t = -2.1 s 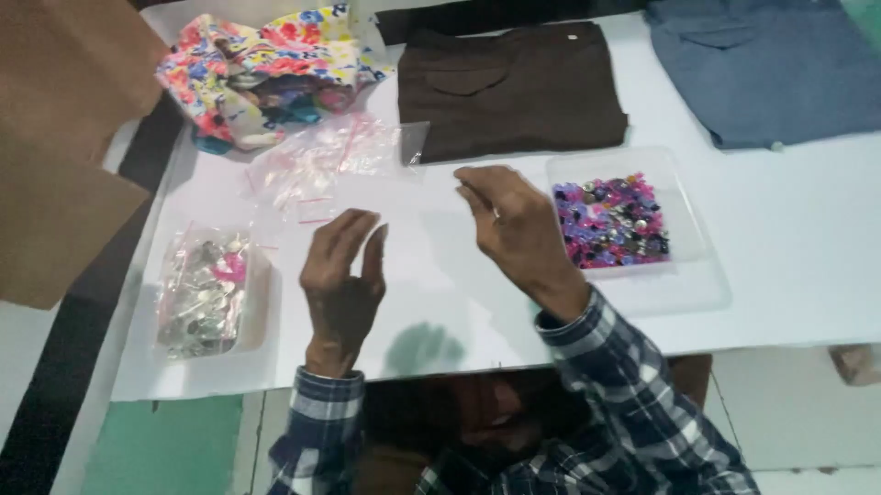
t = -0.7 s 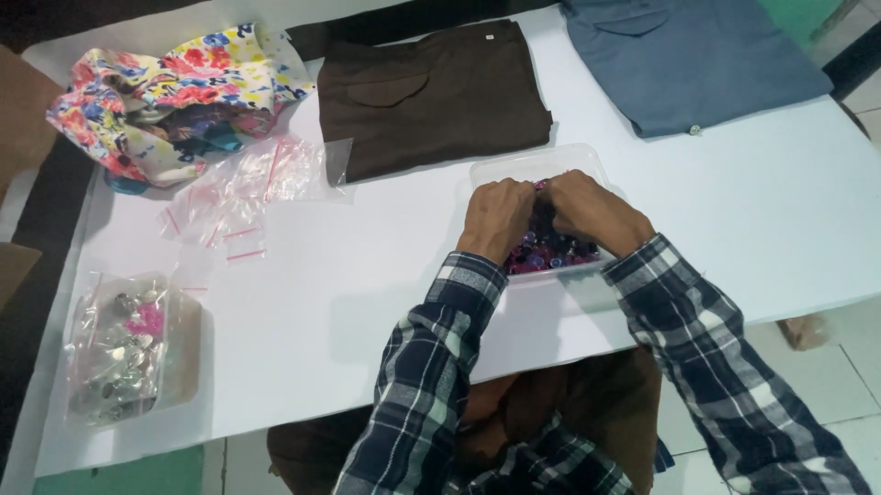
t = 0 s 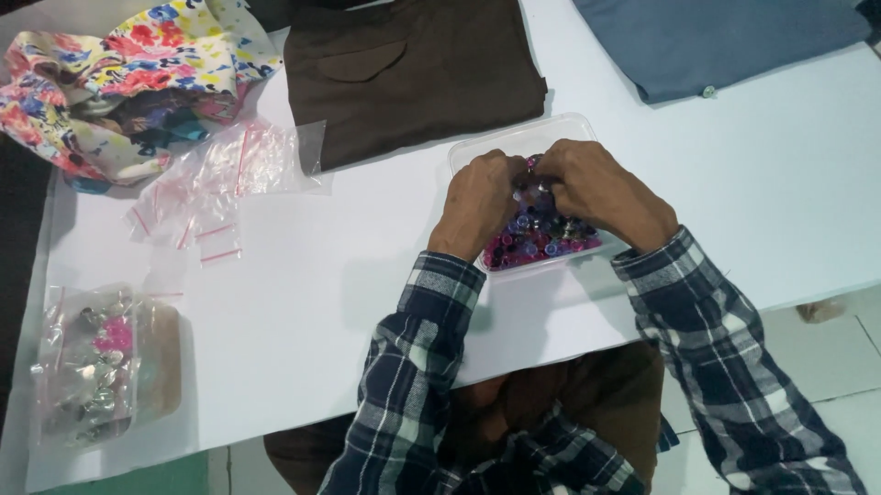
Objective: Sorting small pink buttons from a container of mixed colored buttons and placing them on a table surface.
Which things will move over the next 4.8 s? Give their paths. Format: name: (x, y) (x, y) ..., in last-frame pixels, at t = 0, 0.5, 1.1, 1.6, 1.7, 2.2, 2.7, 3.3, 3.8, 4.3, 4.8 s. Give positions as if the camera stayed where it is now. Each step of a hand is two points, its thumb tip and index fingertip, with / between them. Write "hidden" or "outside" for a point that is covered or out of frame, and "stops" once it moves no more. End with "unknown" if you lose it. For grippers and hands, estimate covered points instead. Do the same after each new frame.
small pink button: hidden hidden hidden (501, 180) (461, 204) (359, 266) stops
small pink button: hidden hidden hidden (512, 182) (474, 204) hidden hidden (386, 263) stops
left hand: (509, 194)/(522, 174) (509, 190)/(506, 193) (515, 185)/(527, 181) (499, 197)/(509, 182) (470, 211)/(474, 194) (357, 269)/(355, 264) (423, 222)/(422, 207) (494, 196)/(506, 184) (521, 181)/(532, 176) (505, 181)/(506, 176) (525, 184)/(539, 169)
right hand: (551, 187)/(532, 177) (545, 198)/(524, 192) (541, 183)/(526, 172) (513, 197)/(505, 176) (475, 211)/(465, 193) (376, 264)/(373, 260) (526, 181)/(513, 178) (539, 194)/(531, 192) (574, 177)/(563, 173) (556, 183)/(549, 179) (532, 169)/(530, 179)

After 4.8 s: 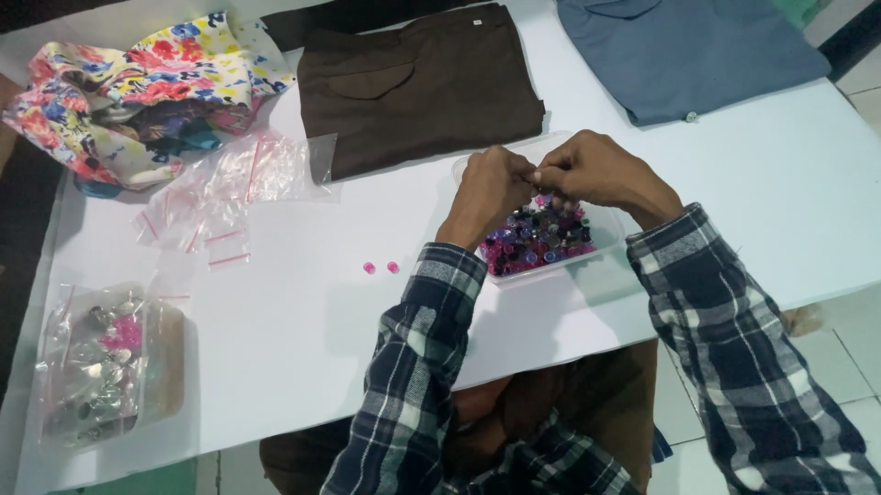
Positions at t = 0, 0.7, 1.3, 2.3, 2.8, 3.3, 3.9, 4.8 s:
small pink button: hidden hidden hidden (365, 237) (378, 272) (380, 277) stops
small pink button: hidden hidden hidden (427, 240) (387, 271) (390, 274) stops
left hand: (527, 193)/(540, 179) (510, 186)/(525, 167) (501, 201)/(517, 188) (372, 244)/(362, 232) (375, 279)/(373, 268) (391, 282)/(370, 254) (500, 191)/(511, 172) (535, 187)/(539, 181)
right hand: (534, 179)/(532, 188) (536, 175)/(524, 182) (543, 191)/(545, 189) (428, 251)/(417, 236) (392, 272)/(385, 268) (400, 283)/(380, 277) (535, 195)/(528, 193) (564, 172)/(548, 159)

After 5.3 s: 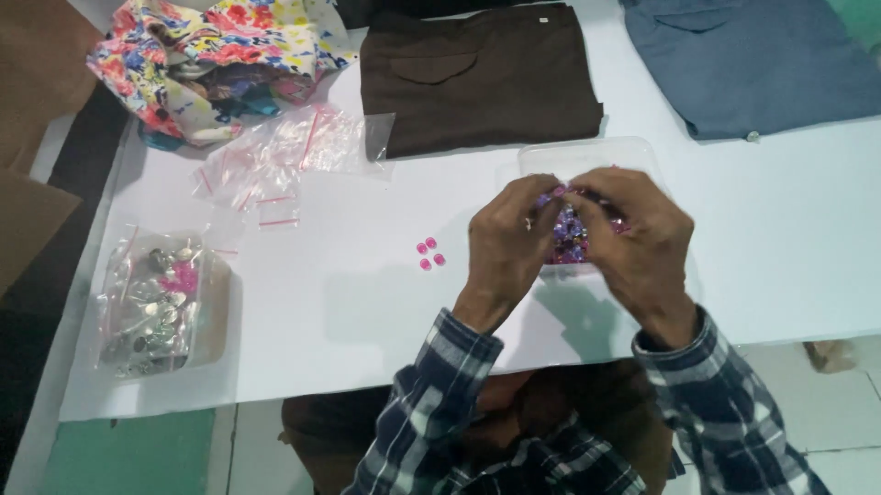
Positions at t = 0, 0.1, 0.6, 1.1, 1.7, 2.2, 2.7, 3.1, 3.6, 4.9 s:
small pink button: (557, 191) (499, 230) (430, 272) stops
small pink button: (570, 190) (516, 240) (447, 276) (452, 267) stops
left hand: (558, 199)/(556, 183) (500, 236)/(493, 226) (434, 279)/(418, 265) (582, 194)/(606, 163) (592, 183)/(585, 194) (585, 190)/(586, 193) (607, 189)/(611, 195) (613, 197)/(623, 192) (610, 193)/(622, 186) (621, 130)/(625, 126)
right hand: (566, 193)/(574, 181) (508, 248)/(513, 241) (441, 278)/(440, 268) (580, 230)/(573, 225) (608, 230)/(598, 220) (642, 200)/(630, 180) (655, 188)/(649, 183) (672, 147)/(651, 150) (666, 178)/(668, 171) (662, 143)/(647, 136)

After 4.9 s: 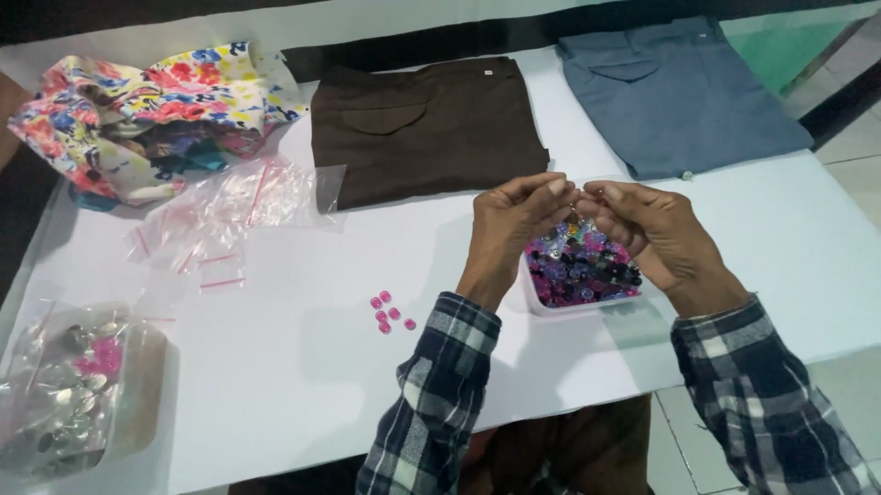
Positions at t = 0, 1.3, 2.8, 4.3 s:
small pink button: (409, 323) (400, 333) (382, 332) (358, 350)
left hand: (561, 185)/(566, 179) (389, 342)/(379, 326) (384, 344)/(366, 319) (201, 278)/(203, 271)
right hand: (603, 193)/(589, 186) (398, 341)/(401, 316) (390, 338)/(392, 310) (234, 276)/(231, 262)

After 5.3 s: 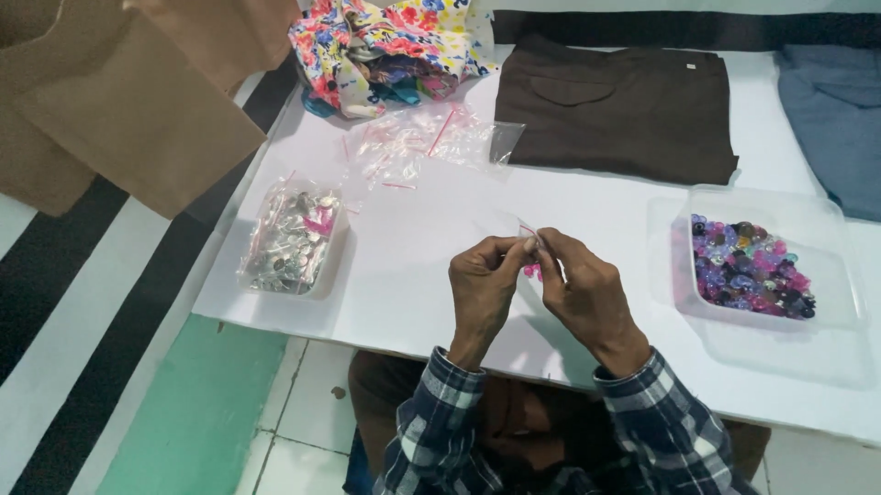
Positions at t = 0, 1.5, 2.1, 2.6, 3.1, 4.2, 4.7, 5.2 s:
small clear zip bag: (509, 231) (528, 231) (536, 215) (532, 227) (530, 221) (486, 210) (500, 211) (520, 236)
small pink button: (541, 275) (541, 275) (541, 275) (541, 275) (541, 275) (539, 269) (547, 261) (512, 212)
left hand: (534, 239)/(534, 239) (525, 243)/(517, 226) (526, 244)/(517, 214) (520, 240)/(522, 221) (505, 214)/(523, 212) (469, 198)/(483, 200) (484, 196)/(498, 197) (496, 212)/(509, 211)
right hand: (537, 252)/(533, 234) (532, 246)/(534, 236) (532, 242)/(528, 239) (553, 236)/(540, 237) (552, 227)/(543, 237) (542, 275)/(539, 266) (547, 265)/(545, 253) (516, 216)/(511, 203)

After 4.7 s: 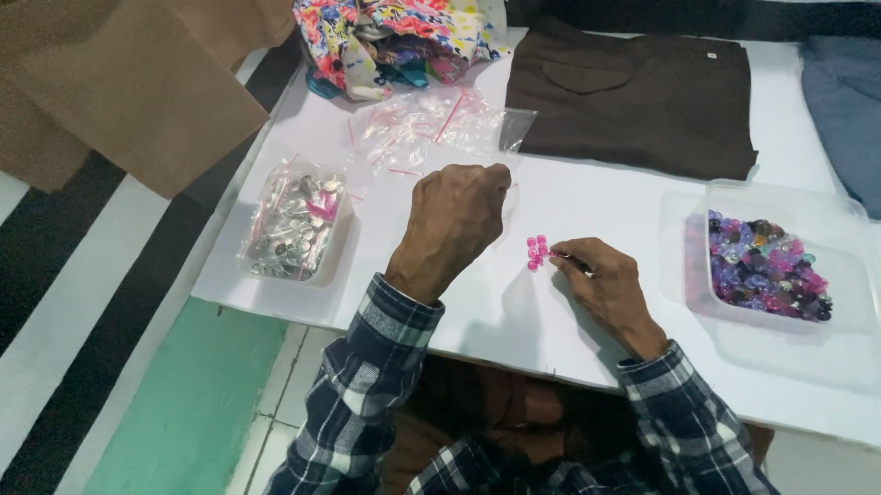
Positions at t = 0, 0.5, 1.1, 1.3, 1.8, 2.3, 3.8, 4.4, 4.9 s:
small clear zip bag: (508, 201) (528, 228) (532, 232) (532, 229) (536, 231) (527, 229) (522, 218) (532, 237) (525, 240)
small pink button: (553, 254) (522, 203) (531, 215) hidden hidden hidden hidden hidden hidden
left hand: (492, 184)/(506, 187) (504, 202)/(518, 202) (515, 204)/(526, 210) (514, 205)/(527, 209) (521, 202)/(534, 208) (522, 201)/(533, 197) (506, 208)/(516, 207) (519, 214)/(526, 211) (511, 208)/(520, 210)
right hand: (553, 259)/(552, 246) (526, 207)/(521, 193) (537, 222)/(529, 211) (550, 234)/(533, 227) (552, 215)/(544, 204) (535, 220)/(527, 217) (560, 223)/(560, 203) (543, 226)/(532, 209) (530, 224)/(522, 216)

